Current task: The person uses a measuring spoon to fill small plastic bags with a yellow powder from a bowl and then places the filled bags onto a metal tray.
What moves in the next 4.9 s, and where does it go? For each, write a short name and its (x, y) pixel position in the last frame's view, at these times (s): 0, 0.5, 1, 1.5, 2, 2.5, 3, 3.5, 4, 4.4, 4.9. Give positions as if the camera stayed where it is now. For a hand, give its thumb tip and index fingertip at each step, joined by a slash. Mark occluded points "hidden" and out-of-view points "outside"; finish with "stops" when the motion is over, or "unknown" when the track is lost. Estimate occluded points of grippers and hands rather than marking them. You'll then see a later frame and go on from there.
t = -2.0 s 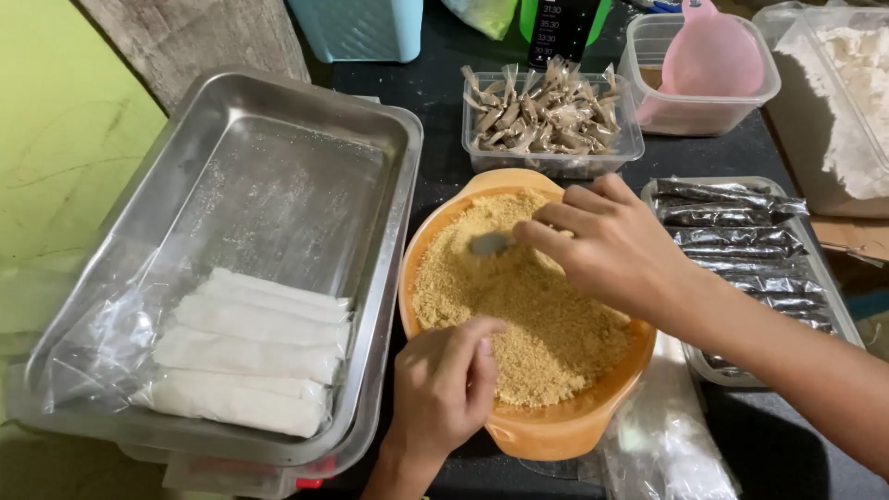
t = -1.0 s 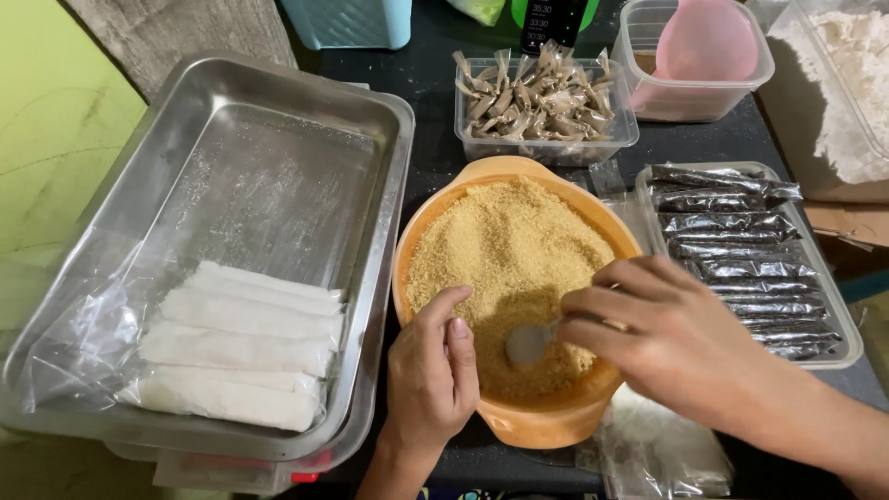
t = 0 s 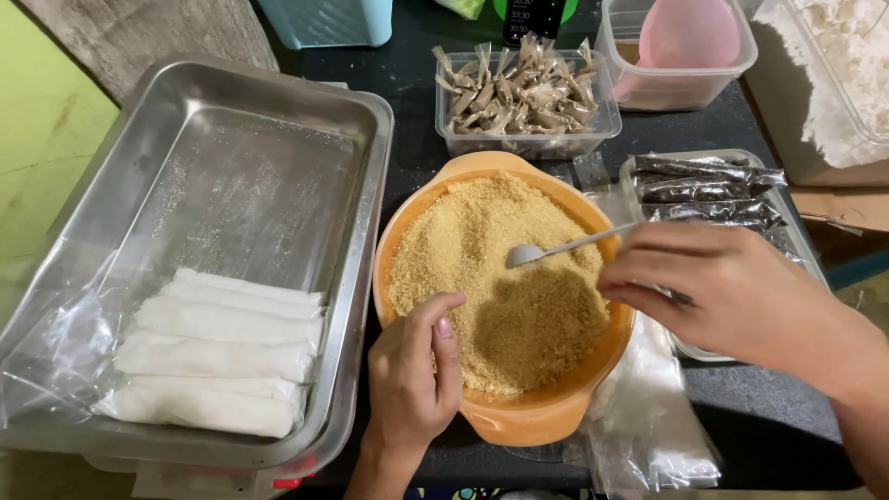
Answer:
gray measuring spoon: (569, 244) (569, 244) (569, 244) (569, 244) (569, 244) (569, 244) (569, 244) (569, 244) (567, 248) (564, 221) (561, 241)
narrow clear plastic bag: hidden (642, 393) (686, 356) (555, 284) (494, 320) (509, 335) (507, 344) (517, 356) (505, 350) stops
left hand: (446, 324)/(457, 297) (444, 327)/(464, 306) (448, 325)/(467, 308) (502, 292)/(520, 269) (468, 265)/(492, 251) (534, 307)/(530, 284) (532, 313)/(526, 297) (526, 318)/(533, 298) (515, 313)/(510, 298) (515, 319)/(509, 286) (514, 318)/(511, 297)
right hand: (610, 303)/(607, 290) (637, 372)/(630, 373) (704, 347)/(692, 337) (552, 269)/(554, 203) (517, 361)/(525, 316) (533, 281)/(525, 250) (538, 302)/(541, 278) (536, 303)/(527, 289) (592, 263)/(576, 227) (591, 248)/(562, 214) (571, 250)/(548, 230)

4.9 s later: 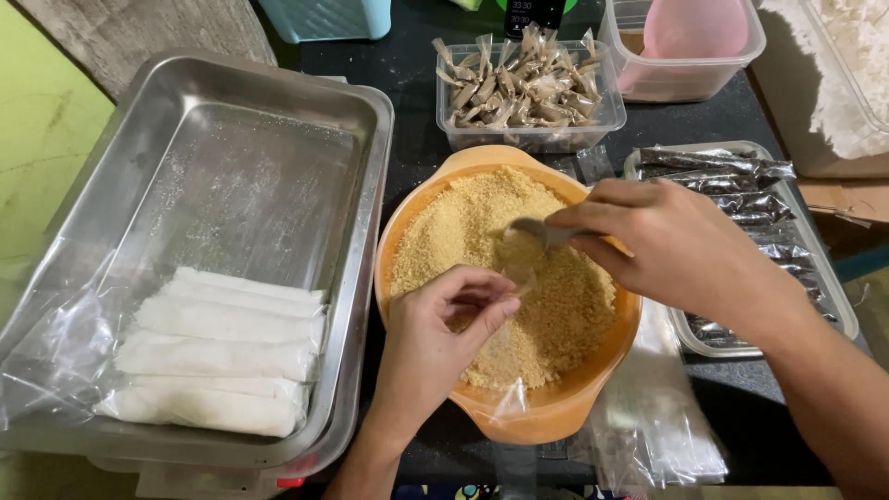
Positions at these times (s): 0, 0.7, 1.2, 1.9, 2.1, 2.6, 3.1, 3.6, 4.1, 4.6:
gray measuring spoon: (564, 235) (585, 229) (576, 234) (579, 218) (572, 214) (569, 242) (577, 230) (581, 234) (588, 237) (581, 245)
right hand: (575, 244)/(552, 224) (585, 245)/(570, 220) (577, 244)/(569, 229) (585, 223)/(574, 209) (586, 219)/(571, 200) (570, 254)/(555, 236) (585, 240)/(564, 221) (587, 246)/(572, 220) (594, 248)/(578, 227) (588, 258)/(576, 235)

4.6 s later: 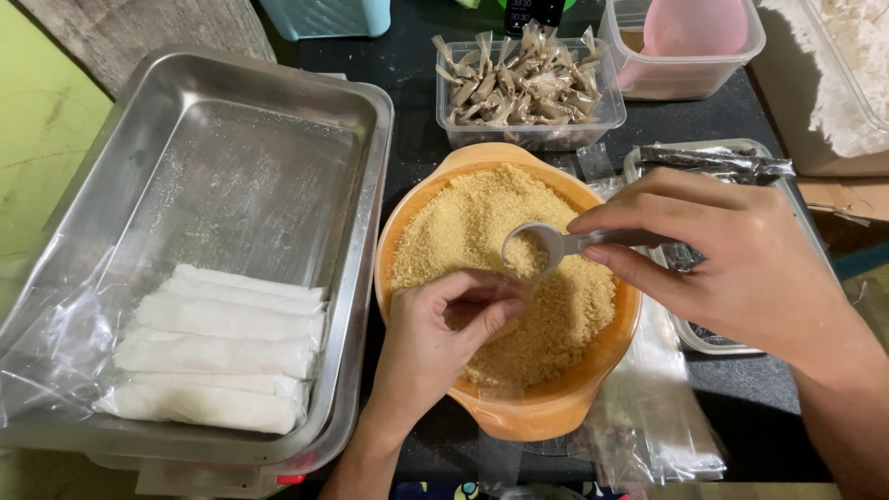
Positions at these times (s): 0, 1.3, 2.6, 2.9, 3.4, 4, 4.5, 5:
gray measuring spoon: (581, 242) (553, 271) (590, 258) (600, 244) (579, 228) (576, 210) (569, 247) (595, 210)
left hand: (523, 312)/(522, 292) (516, 318)/(504, 297) (528, 315)/(517, 251) (521, 313)/(514, 301) (518, 307)/(525, 288) (520, 307)/(516, 300) (520, 304)/(518, 291) (519, 307)/(517, 289)
right hand: (587, 254)/(576, 232) (551, 291)/(538, 255) (558, 278)/(556, 259) (580, 264)/(568, 240) (592, 230)/(583, 215) (585, 215)/(575, 199) (571, 255)/(556, 239) (596, 224)/(589, 199)

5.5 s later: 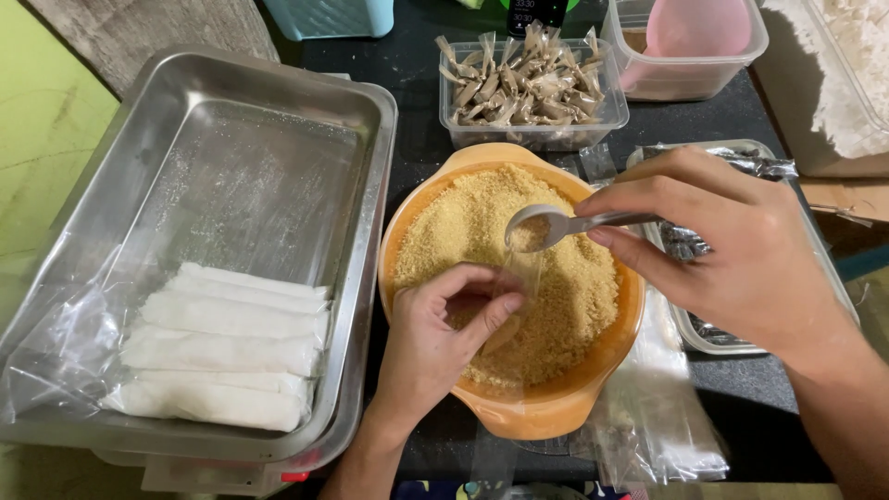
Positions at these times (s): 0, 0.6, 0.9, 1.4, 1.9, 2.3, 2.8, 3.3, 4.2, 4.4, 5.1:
gray measuring spoon: (583, 222) (575, 222) (572, 212) (564, 244) (579, 219) (587, 220) (583, 223) (571, 219) (572, 252) (579, 224) (583, 223)
right hand: (590, 234)/(586, 210) (600, 232)/(590, 215) (581, 223)/(576, 199) (570, 257)/(557, 236) (586, 231)/(567, 210) (590, 231)/(576, 209) (586, 233)/(582, 216) (586, 224)/(582, 214) (577, 253)/(559, 246) (588, 231)/(568, 213) (580, 231)/(578, 215)

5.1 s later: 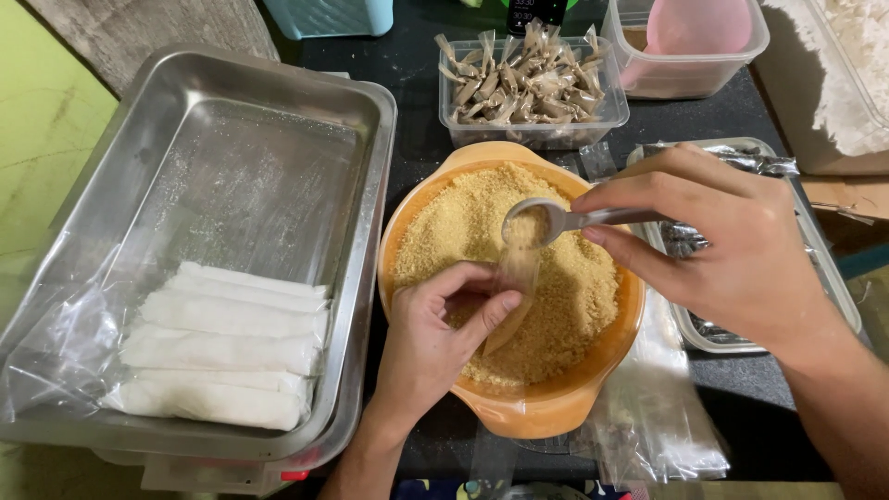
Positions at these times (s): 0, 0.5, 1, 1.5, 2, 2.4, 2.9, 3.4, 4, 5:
gray measuring spoon: (583, 218) (566, 232) (566, 225) (568, 242) (590, 215) (587, 221) (572, 229) (584, 226) (581, 256) (581, 256)
narrow clear plastic bag: (508, 322) (510, 321) (509, 321) (510, 321) (510, 321) (511, 321) (510, 320) (511, 317) (512, 315) (527, 299)
right hand: (581, 226)/(578, 210) (584, 232)/(579, 226) (592, 228)/(563, 213) (578, 255)/(558, 238) (593, 228)/(575, 204) (592, 234)/(579, 211) (591, 235)/(582, 220) (597, 236)/(573, 217) (548, 271)/(534, 263) (561, 241)/(552, 238)

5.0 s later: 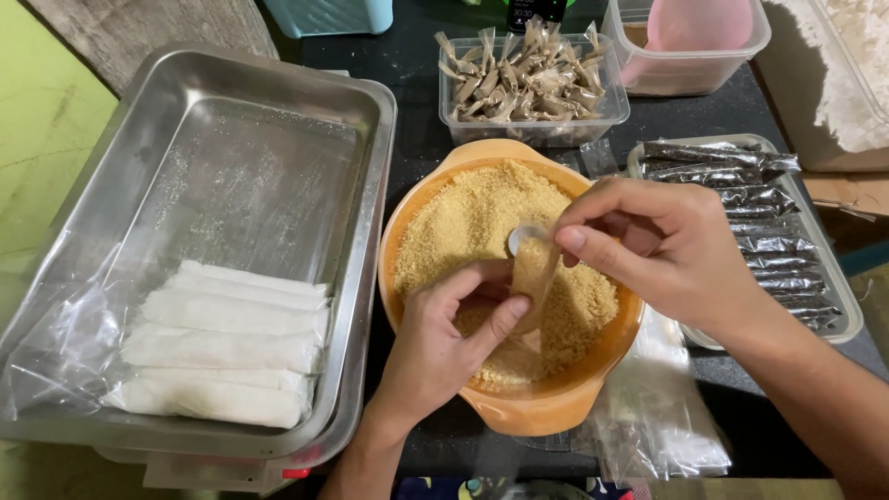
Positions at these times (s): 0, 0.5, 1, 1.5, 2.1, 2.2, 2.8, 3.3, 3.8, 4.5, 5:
narrow clear plastic bag: (528, 297) (515, 282) (510, 272) (516, 259) (516, 267) (513, 273) (518, 268) (533, 215) (520, 247) (534, 363) (526, 361)
left hand: (528, 310)/(530, 277) (522, 304)/(516, 272) (521, 304)/(511, 259) (525, 305)/(513, 260) (522, 305)/(515, 264) (521, 308)/(513, 265) (528, 305)/(520, 273) (519, 311)/(506, 255) (526, 305)/(516, 265) (502, 282)/(511, 245) (512, 300)/(505, 284)
right hand: (563, 239)/(553, 236) (564, 269)/(524, 231) (565, 274)/(517, 220) (571, 274)/(524, 236) (577, 278)/(533, 259) (574, 282)/(534, 263) (568, 285)/(523, 259) (591, 208)/(548, 184) (601, 181)/(550, 111) (539, 360)/(511, 365) (565, 256)/(554, 246)

